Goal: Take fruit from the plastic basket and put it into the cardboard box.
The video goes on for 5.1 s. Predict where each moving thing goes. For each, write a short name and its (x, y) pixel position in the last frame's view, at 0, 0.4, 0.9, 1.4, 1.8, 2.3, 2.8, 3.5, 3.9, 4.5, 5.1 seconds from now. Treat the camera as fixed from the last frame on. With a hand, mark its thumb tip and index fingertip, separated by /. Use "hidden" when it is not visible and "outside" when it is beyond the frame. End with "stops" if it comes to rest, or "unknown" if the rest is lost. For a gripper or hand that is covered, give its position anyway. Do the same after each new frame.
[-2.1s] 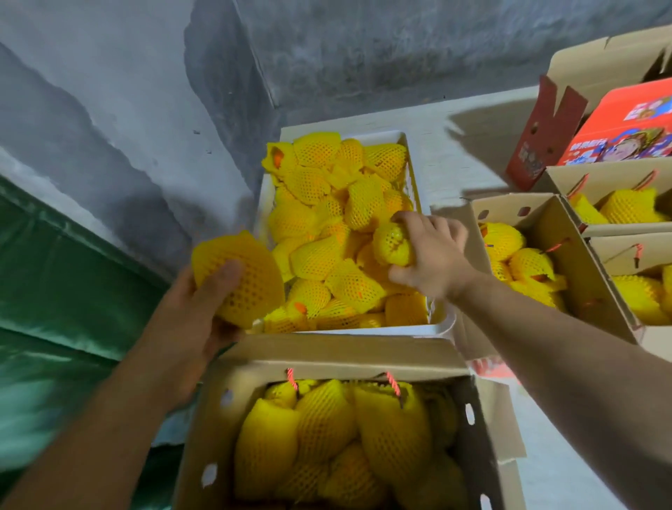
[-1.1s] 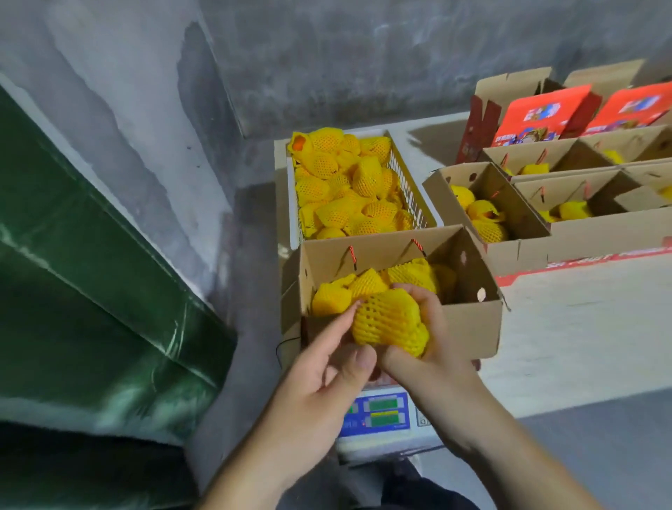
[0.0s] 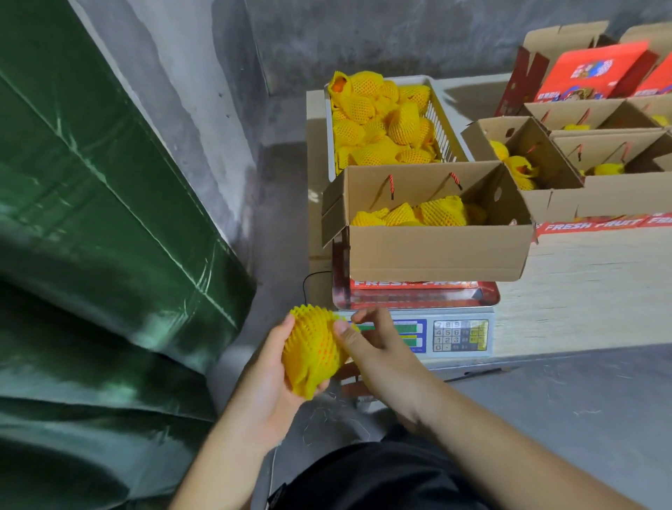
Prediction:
fruit in yellow foam net: (312, 349) (362, 323) (453, 191) (482, 208) stops
fruit in yellow foam net: (375, 154) (375, 154) (375, 154) (375, 154) (375, 154) (375, 154) (374, 155) (372, 157) (398, 115) (389, 205) (389, 205)
fruit in yellow foam net: (403, 172) (403, 172) (403, 172) (403, 172) (403, 172) (403, 172) (403, 172) (400, 181) (401, 182) (513, 194) (440, 196)
left hand: (295, 317)/(316, 319) (355, 302)/(347, 280) (360, 271)/(353, 252) (343, 282)/(346, 268) (347, 274)/(352, 261) (375, 198)/(383, 183) (432, 117)/(434, 115) (383, 171)/(367, 137) (439, 100)/(389, 95) (418, 140)/(400, 113) (436, 238)/(404, 193)
right hand: (331, 323)/(345, 328) (363, 314)/(357, 304) (464, 208)/(492, 175) (429, 241)/(444, 202) (404, 251)/(401, 225) (421, 203)/(411, 193) (449, 155)/(439, 147) (417, 179)/(395, 167) (415, 188)/(402, 164) (514, 176)/(501, 156) (452, 207)/(505, 162)

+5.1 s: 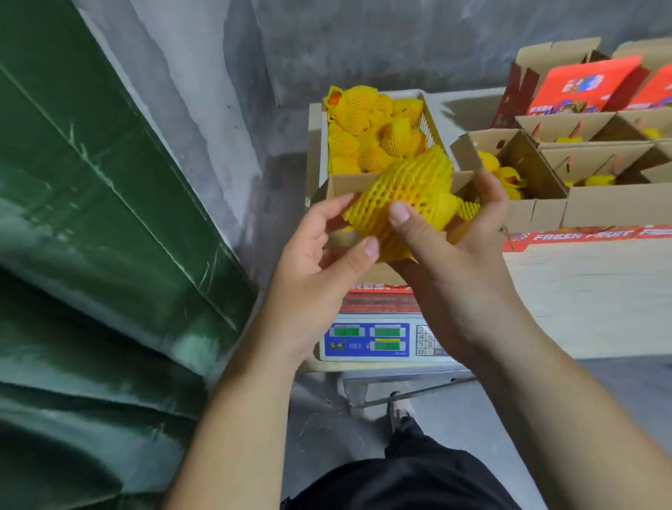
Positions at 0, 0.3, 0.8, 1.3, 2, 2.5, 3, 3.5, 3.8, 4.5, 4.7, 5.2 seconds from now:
fruit in yellow foam net: (404, 202) (423, 226) (439, 168) (413, 208) stops
fruit in yellow foam net: hidden hidden hidden hidden hidden hidden hidden (349, 204) (352, 181) (323, 190) (323, 205) (357, 227)
fruit in yellow foam net: hidden hidden hidden hidden hidden hidden (409, 166) (409, 170) (409, 170) (467, 108) (525, 93) (469, 165)
left hand: (380, 237)/(360, 198) (398, 238)/(385, 211) (363, 228)/(368, 210) (355, 246)/(362, 230) (341, 277)/(353, 263) (364, 178)/(376, 169) (381, 182)/(371, 173) (372, 199)/(359, 179) (378, 177)/(358, 161) (336, 124)/(353, 151) (314, 162)/(360, 165) (322, 200)/(359, 209)
right hand: (393, 209)/(452, 170) (410, 226)/(391, 213) (421, 202)/(454, 137) (407, 258)/(415, 215) (378, 266)/(377, 233) (416, 168)/(414, 148) (416, 169)/(405, 140) (424, 181)/(400, 153) (418, 164)/(401, 152) (461, 100)/(471, 93) (509, 92)/(536, 65) (408, 233)/(407, 192)

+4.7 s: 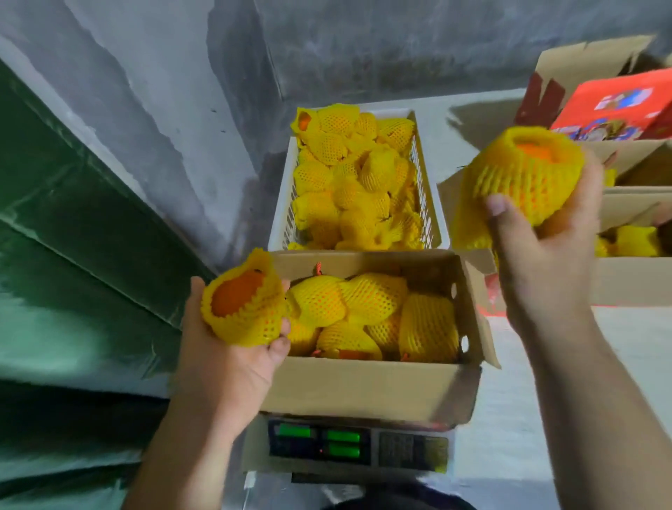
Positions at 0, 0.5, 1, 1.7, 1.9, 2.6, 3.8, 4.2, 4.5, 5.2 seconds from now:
fruit in yellow foam net: (246, 302) (279, 348) (251, 390) (381, 222) (291, 323) (291, 323) (291, 323) (291, 323) (319, 319) (309, 272)
fruit in yellow foam net: (520, 184) (435, 273) (377, 334) (377, 334) (377, 334) (377, 334) (377, 334) (377, 334) (377, 334) (390, 334)
left hand: (202, 276)/(272, 278) (169, 384)/(254, 362) (60, 489)/(165, 413) (154, 448)/(153, 436) (159, 448)/(164, 436) (189, 435)/(197, 423) (337, 203)/(346, 197) (329, 332)/(328, 280) (339, 356)/(342, 313) (395, 324)/(401, 299)
right hand: (488, 193)/(537, 145) outside/(298, 383) outside/(195, 475) (286, 325)/(387, 234) (284, 398)/(309, 318) (255, 425)/(276, 353) (399, 230)/(386, 211) (399, 234)/(392, 217) (384, 238)/(393, 210) (379, 247)/(384, 213)

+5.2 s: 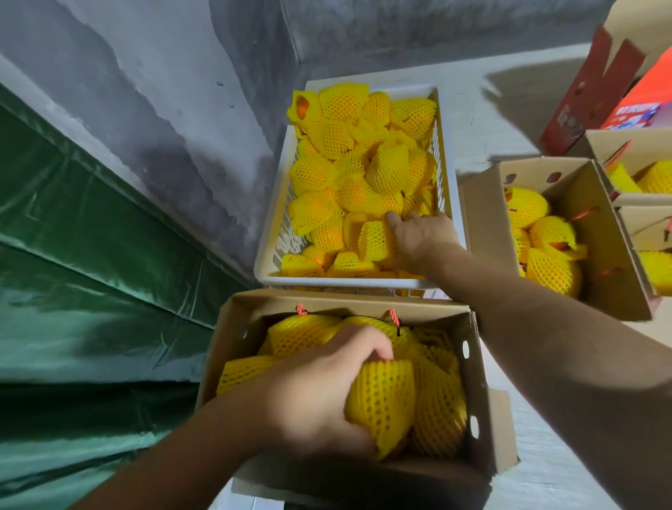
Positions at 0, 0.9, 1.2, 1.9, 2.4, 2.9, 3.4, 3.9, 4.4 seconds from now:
fruit in yellow foam net: (380, 403) (338, 305) (336, 307) (347, 247) (353, 216) stops
fruit in yellow foam net: (388, 168) (388, 168) (388, 168) (387, 157) (390, 191) (337, 280) (326, 449) stops
left hand: (386, 392)/(394, 364) (317, 283)/(361, 269) (349, 308)/(351, 277) unknown
right hand: (384, 264)/(392, 221) (383, 270)/(383, 228) (391, 266)/(385, 235) (400, 200)/(374, 162) (386, 177)/(394, 168) (283, 332)/(309, 262) (308, 477)/(333, 400) outside outside

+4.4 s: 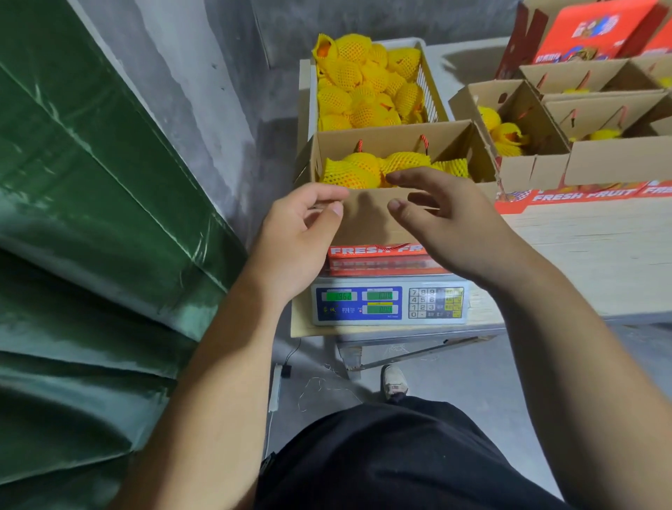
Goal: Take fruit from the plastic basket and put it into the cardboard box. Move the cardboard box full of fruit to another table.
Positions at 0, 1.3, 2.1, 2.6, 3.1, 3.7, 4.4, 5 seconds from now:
open cardboard fruit box: (402, 187) (396, 193) (548, 196) outside outside outside outside outside
left hand: (334, 200)/(350, 187) (326, 175)/(326, 200) unknown
right hand: (393, 196)/(388, 174) (485, 174)/(467, 166) outside outside outside outside outside outside

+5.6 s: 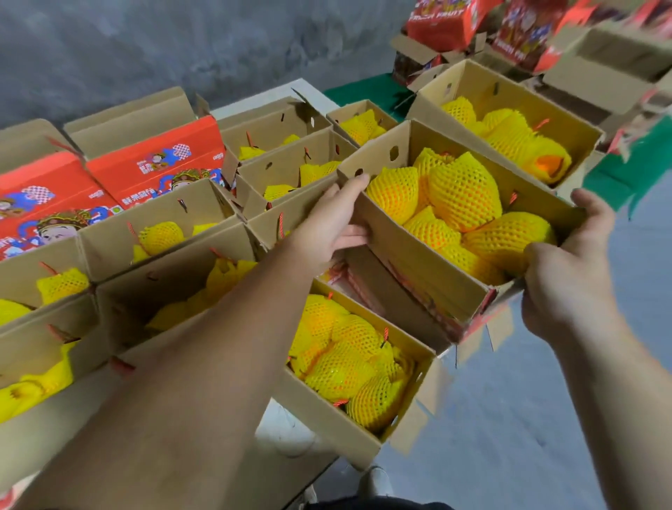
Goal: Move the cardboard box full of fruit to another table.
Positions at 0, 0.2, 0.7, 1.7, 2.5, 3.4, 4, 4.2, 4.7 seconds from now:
open cardboard fruit box: (346, 368) (346, 368) (346, 368) (346, 368) (341, 381) (342, 339) (332, 324) stops
left hand: (366, 177)/(354, 186) (361, 173)/(367, 183) (369, 165)/(359, 159) (261, 330)/(227, 323) (313, 404)/(299, 359) (308, 325)/(305, 293) (135, 329)/(102, 304) (115, 332)/(98, 321) (111, 325)/(100, 305)
right hand: (530, 259)/(575, 188) (532, 261)/(576, 187) (536, 270)/(552, 207) (447, 282)/(434, 248) (397, 338)/(378, 317) (394, 303)/(388, 278) (246, 296)/(243, 277) (245, 303)/(239, 300) (246, 287)/(256, 258)

